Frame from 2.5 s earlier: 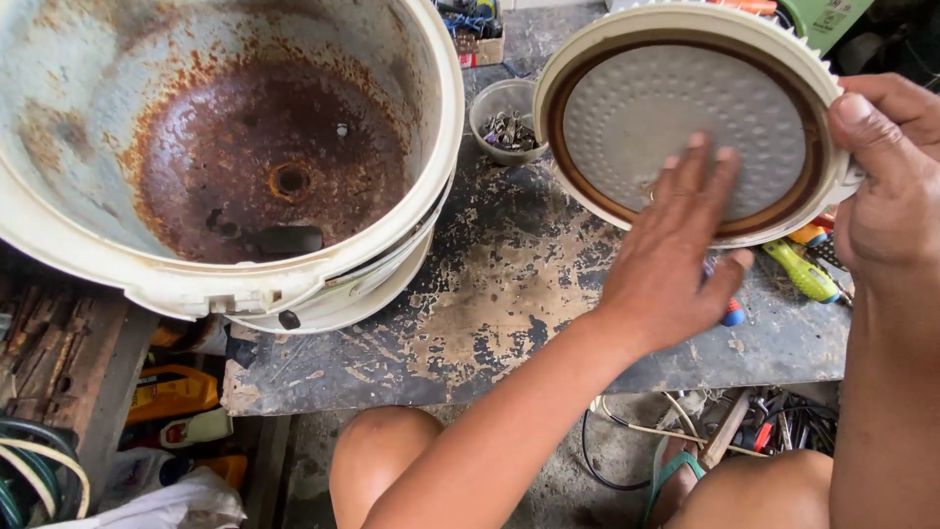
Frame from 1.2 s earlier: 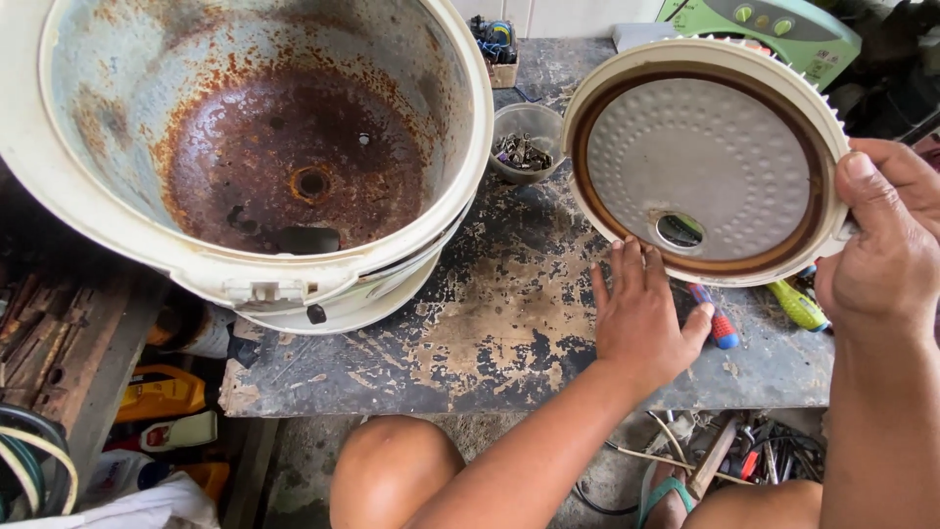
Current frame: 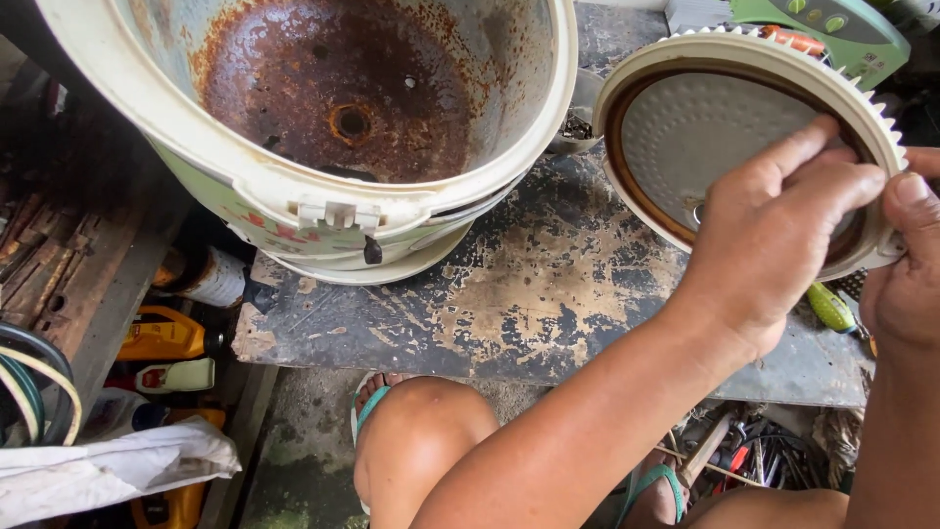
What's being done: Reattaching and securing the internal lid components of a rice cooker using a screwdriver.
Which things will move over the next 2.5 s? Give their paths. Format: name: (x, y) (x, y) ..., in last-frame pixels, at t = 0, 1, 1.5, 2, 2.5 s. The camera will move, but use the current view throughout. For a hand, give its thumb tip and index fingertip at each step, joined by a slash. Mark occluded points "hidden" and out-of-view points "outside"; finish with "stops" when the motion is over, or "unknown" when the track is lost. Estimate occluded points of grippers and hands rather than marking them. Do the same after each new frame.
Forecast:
round rice cooker inner lid with metal plate: (746, 154) (630, 297) (615, 304) (621, 286) (624, 286)
left hand: (879, 177)/(835, 120) (598, 384)/(607, 369) (566, 399)/(588, 383) (596, 390)/(604, 374) (603, 388)/(609, 367)
right hand: (907, 183)/(888, 162) (625, 403)/(633, 364) (613, 417)/(614, 389) (618, 411)/(621, 382) (735, 353)/(746, 331)

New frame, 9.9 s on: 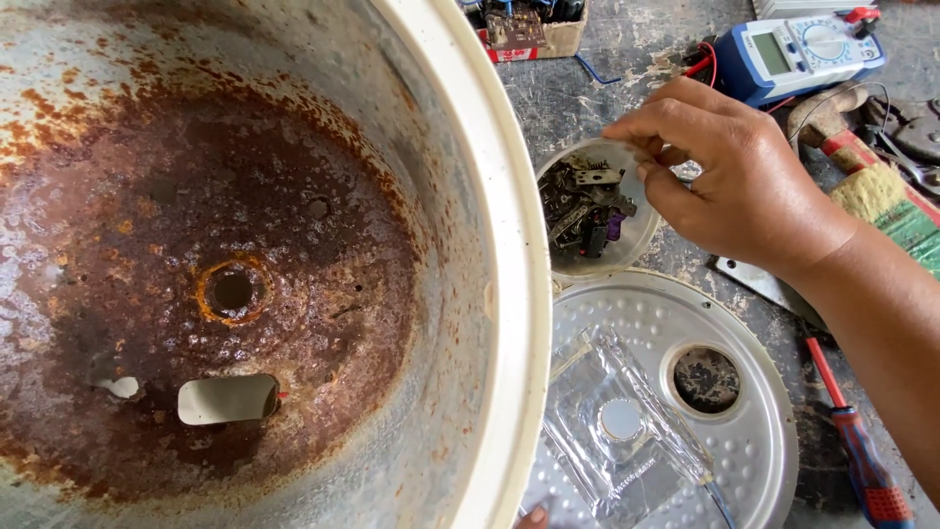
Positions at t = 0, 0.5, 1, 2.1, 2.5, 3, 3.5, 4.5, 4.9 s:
clear plastic cup of screws: (595, 206) (601, 200) (859, 414) outside stops
red and blue screwdriver: (856, 441) (856, 441) (856, 441) (905, 417) outside outside outside outside outside
right hand: (650, 155)/(610, 130) (664, 157)/(635, 126) outside/(872, 294) outside/(936, 480) outside outside outside outside outside

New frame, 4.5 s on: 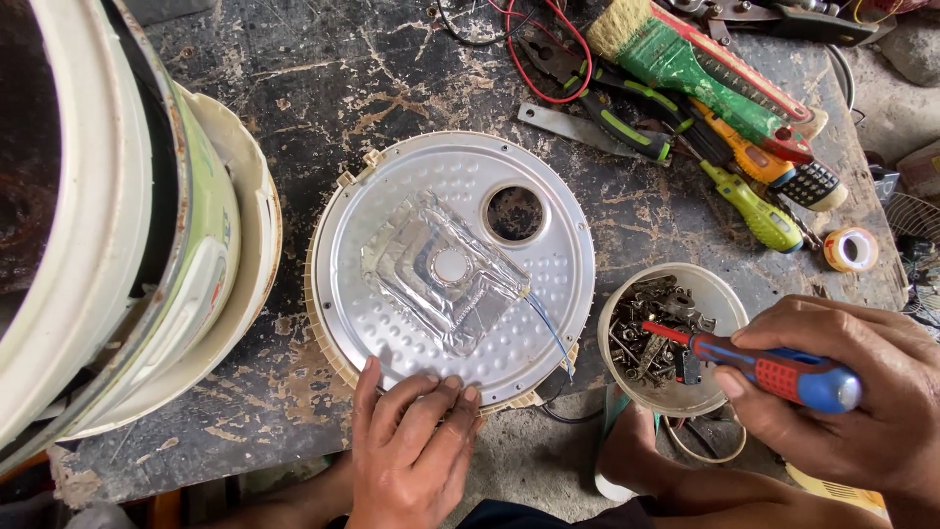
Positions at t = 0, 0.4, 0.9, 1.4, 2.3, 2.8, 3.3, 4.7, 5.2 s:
red and blue screwdriver: (756, 364) (802, 335) (811, 351) (786, 334) (775, 348) (766, 362) (773, 362) (773, 352) (669, 382)
small dark screw: hidden hidden hidden hidden hidden hidden hidden (576, 330) (525, 357)
right hand: (717, 369)/(746, 331) (820, 347)/(829, 305) (838, 366)/(856, 323) (786, 353)/(791, 312) (762, 376)/(777, 328) (741, 387)/(760, 337) (759, 383)/(777, 335) (797, 380)/(809, 328) (684, 413)/(689, 369)

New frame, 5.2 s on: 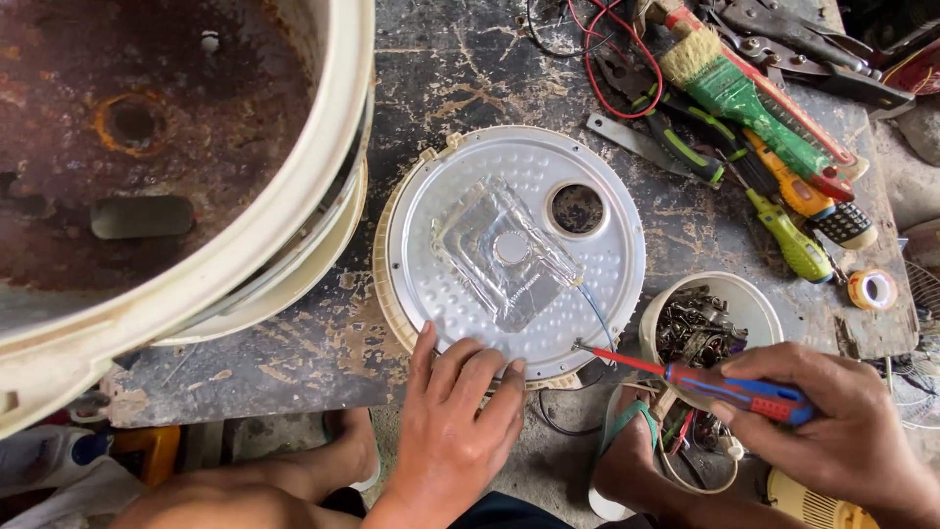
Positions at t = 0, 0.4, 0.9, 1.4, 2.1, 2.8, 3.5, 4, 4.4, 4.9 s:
red and blue screwdriver: (707, 384) (727, 418) (689, 376) (699, 376) (697, 383) (690, 379) (702, 391) (702, 381) (694, 410) (681, 419)
small dark screw: (577, 342) (604, 380) (561, 326) (563, 337) (561, 340) (563, 337) (569, 379) stops
small dark screw: (576, 348) (569, 340) (560, 330) (543, 356) stops
left hand: (522, 385)/(516, 382) (516, 397)/(518, 383) (526, 407)/(518, 393) (532, 392)/(513, 396) (535, 389)/(512, 391) (535, 389)/(518, 388) (545, 390)/(517, 390) stops
right hand: (718, 413)/(728, 374) (737, 446)/(751, 414) (697, 402)/(712, 370) (705, 403)/(728, 368) (700, 407)/(725, 371) (696, 398)/(721, 366) (713, 409)/(733, 379) (713, 396)/(730, 366) (700, 426)/(725, 393) (681, 443)/(690, 406)

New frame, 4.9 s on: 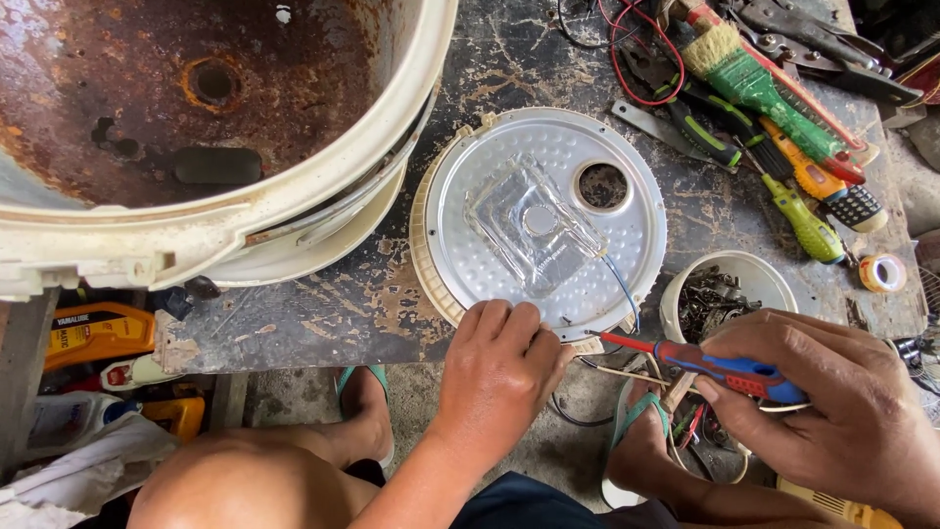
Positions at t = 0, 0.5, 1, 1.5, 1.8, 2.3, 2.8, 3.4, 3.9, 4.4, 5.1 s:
red and blue screwdriver: (702, 361) (664, 352) (663, 348) (745, 307) (778, 295) (714, 316) (719, 328) (707, 334) (713, 339) (699, 328) (702, 319)
left hand: (572, 346)/(541, 350) (573, 340)/(539, 350) (575, 339)/(540, 347) (575, 332)/(545, 335) (577, 331)/(551, 328) (569, 332)/(548, 325) (555, 336)/(548, 318) (543, 340)/(527, 309) (534, 343)/(538, 323) (532, 346)/(538, 326) (528, 352)/(536, 327)
right hand: (701, 383)/(711, 349) (686, 364)/(640, 352) (684, 364)/(633, 340) (748, 343)/(772, 284) (795, 315)/(826, 271) (725, 337)/(739, 295) (733, 343)/(740, 305) (720, 357)/(731, 309) (729, 357)/(742, 314) (712, 342)/(721, 299) (715, 337)/(733, 292)

